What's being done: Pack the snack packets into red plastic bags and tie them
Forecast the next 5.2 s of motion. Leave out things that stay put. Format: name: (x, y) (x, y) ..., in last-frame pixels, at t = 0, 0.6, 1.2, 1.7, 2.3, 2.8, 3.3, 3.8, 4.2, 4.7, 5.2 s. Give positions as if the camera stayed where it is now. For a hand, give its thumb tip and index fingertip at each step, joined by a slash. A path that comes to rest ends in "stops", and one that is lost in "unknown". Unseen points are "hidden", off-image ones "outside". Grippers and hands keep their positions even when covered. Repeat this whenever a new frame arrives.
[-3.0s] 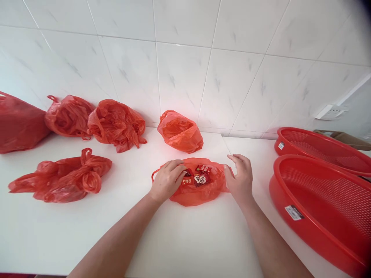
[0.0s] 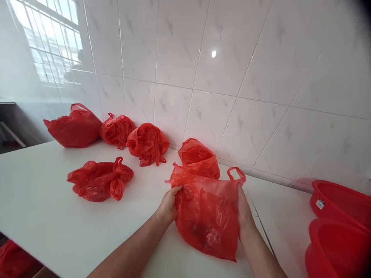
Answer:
red plastic bag: (208, 215) (205, 222) (203, 232) (202, 237) (202, 248) (208, 241) (203, 236) (202, 237) (204, 233) (204, 209) (200, 209)
left hand: (185, 187)/(187, 188) (184, 191)/(185, 192) (187, 193)/(187, 192) (190, 197)/(186, 197) (201, 211)/(191, 200) (211, 220)/(205, 187) (192, 193)/(196, 198) (193, 195)/(197, 195) (193, 195)/(191, 198) (178, 184)/(178, 187) (177, 184)/(176, 181)

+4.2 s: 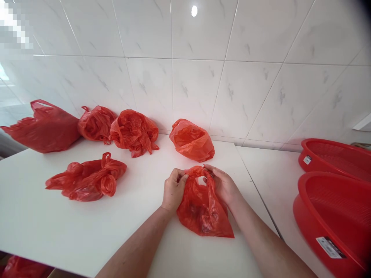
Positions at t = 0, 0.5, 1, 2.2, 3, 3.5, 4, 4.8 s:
red plastic bag: (202, 207) (201, 186) (197, 187) (197, 187) (12, 228) outside hidden hidden
knotted red plastic bag bundle: (87, 180) (87, 180) (87, 180) (83, 178) outside outside hidden hidden
left hand: (188, 176)/(187, 179) (172, 168)/(172, 171) (171, 168)/(170, 166) (96, 185)/(87, 160) outside outside outside (182, 160)/(170, 146)
right hand: (209, 173)/(205, 168) (232, 164)/(231, 168) (217, 175)/(215, 173) (203, 184)/(201, 184) (203, 186)/(202, 185) unknown

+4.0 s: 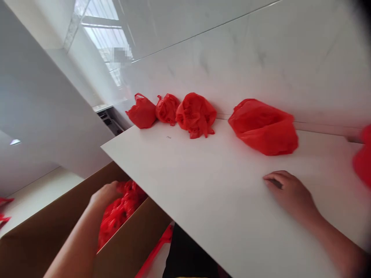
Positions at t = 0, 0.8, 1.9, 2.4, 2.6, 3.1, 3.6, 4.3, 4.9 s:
red plastic bag: hidden hidden hidden (255, 137) (258, 136) (271, 154) (272, 172) (269, 176) (280, 150)
left hand: (125, 191)/(123, 184) (244, 147)/(231, 129) (246, 132)/(255, 126) (246, 131)/(245, 135) (248, 140)/(252, 144) (243, 144)/(247, 140) (255, 161)/(258, 138) (256, 160)/(258, 165) (230, 145)/(229, 143)
right hand: (270, 182)/(266, 182) (290, 178)/(290, 162) (273, 175)/(276, 154) (261, 153)/(271, 140) (262, 145)/(267, 134) (290, 153)/(282, 156) (285, 162)/(271, 152) (281, 165)/(274, 162) (361, 164)/(352, 152)

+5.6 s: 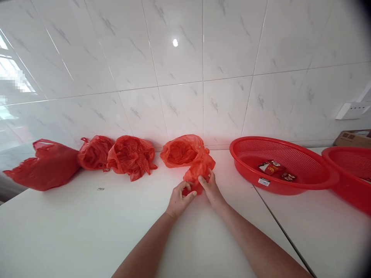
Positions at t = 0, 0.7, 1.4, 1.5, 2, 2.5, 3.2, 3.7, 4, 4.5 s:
red plastic bag: (199, 171) (194, 171) (205, 194) (203, 191) (199, 212) (203, 205) (197, 206) (197, 206) (198, 206) (189, 196)
red plastic colander basket: (282, 165) (282, 165) (282, 165) (282, 165) (282, 165) (282, 165) (282, 165) (282, 165) (277, 162) (294, 180)
left hand: (193, 191)/(190, 190) (176, 179)/(177, 178) (182, 189)/(179, 188) (169, 183)/(168, 183) unknown
right hand: (199, 176)/(205, 168) (213, 174)/(218, 177) (211, 185)/(210, 187) (217, 185)/(220, 189) (211, 212)/(214, 210) (222, 184)/(221, 187) (209, 201)/(209, 191) (265, 174)/(263, 163) (272, 189)/(266, 180) (293, 233)/(279, 216)

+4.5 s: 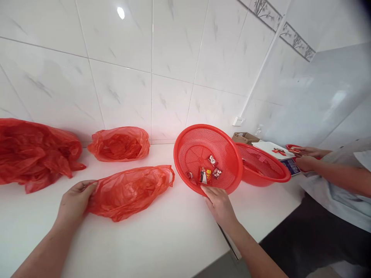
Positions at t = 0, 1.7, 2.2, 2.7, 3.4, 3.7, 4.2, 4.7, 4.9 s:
red plastic bag: (130, 192) (136, 189) (140, 191) (145, 191) stops
red plastic colander basket: (208, 161) (237, 199) stops
handful of red snack packets: (208, 173) (224, 213) hidden hidden (141, 191) stops
small red snack packet: (191, 177) (191, 177) (191, 177) hidden hidden hidden hidden (214, 184) (221, 164)
left hand: (100, 184)/(97, 184) (109, 186)/(104, 185) (112, 187)/(110, 183) (108, 187)/(109, 182) (106, 192)/(111, 180) (109, 190)/(113, 179) stops
right hand: (206, 195)/(200, 187) (233, 221)/(219, 198) unknown

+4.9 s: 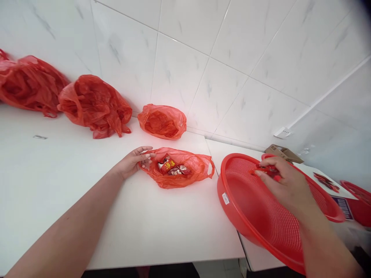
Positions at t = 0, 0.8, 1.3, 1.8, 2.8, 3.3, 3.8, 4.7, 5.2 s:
red plastic bag: (177, 168) (171, 170) (173, 169) (174, 169) (175, 170) (184, 161) (189, 158) (191, 165) (187, 165)
handful of red snack packets: (173, 167) (173, 167) (173, 167) (173, 167) (173, 167) (172, 159) (178, 152) hidden hidden
small red snack packet: (270, 171) (174, 168) (172, 168) (175, 168) (169, 172) hidden hidden hidden hidden
left hand: (151, 156)/(152, 149) (145, 154)/(149, 148) (147, 148)/(141, 139) (166, 168)/(167, 171) (145, 149)/(143, 144) (156, 135)/(156, 124) (168, 114)/(169, 116) (180, 136)/(179, 144) (176, 140)/(174, 148)
right hand: (258, 171)/(259, 166) (174, 167)/(175, 168) (173, 169)/(173, 164) (174, 168)/(173, 163) (202, 173)/(206, 179) (224, 152)/(223, 150) (231, 124)/(216, 126) (197, 131)/(183, 131) (188, 142)/(181, 139)

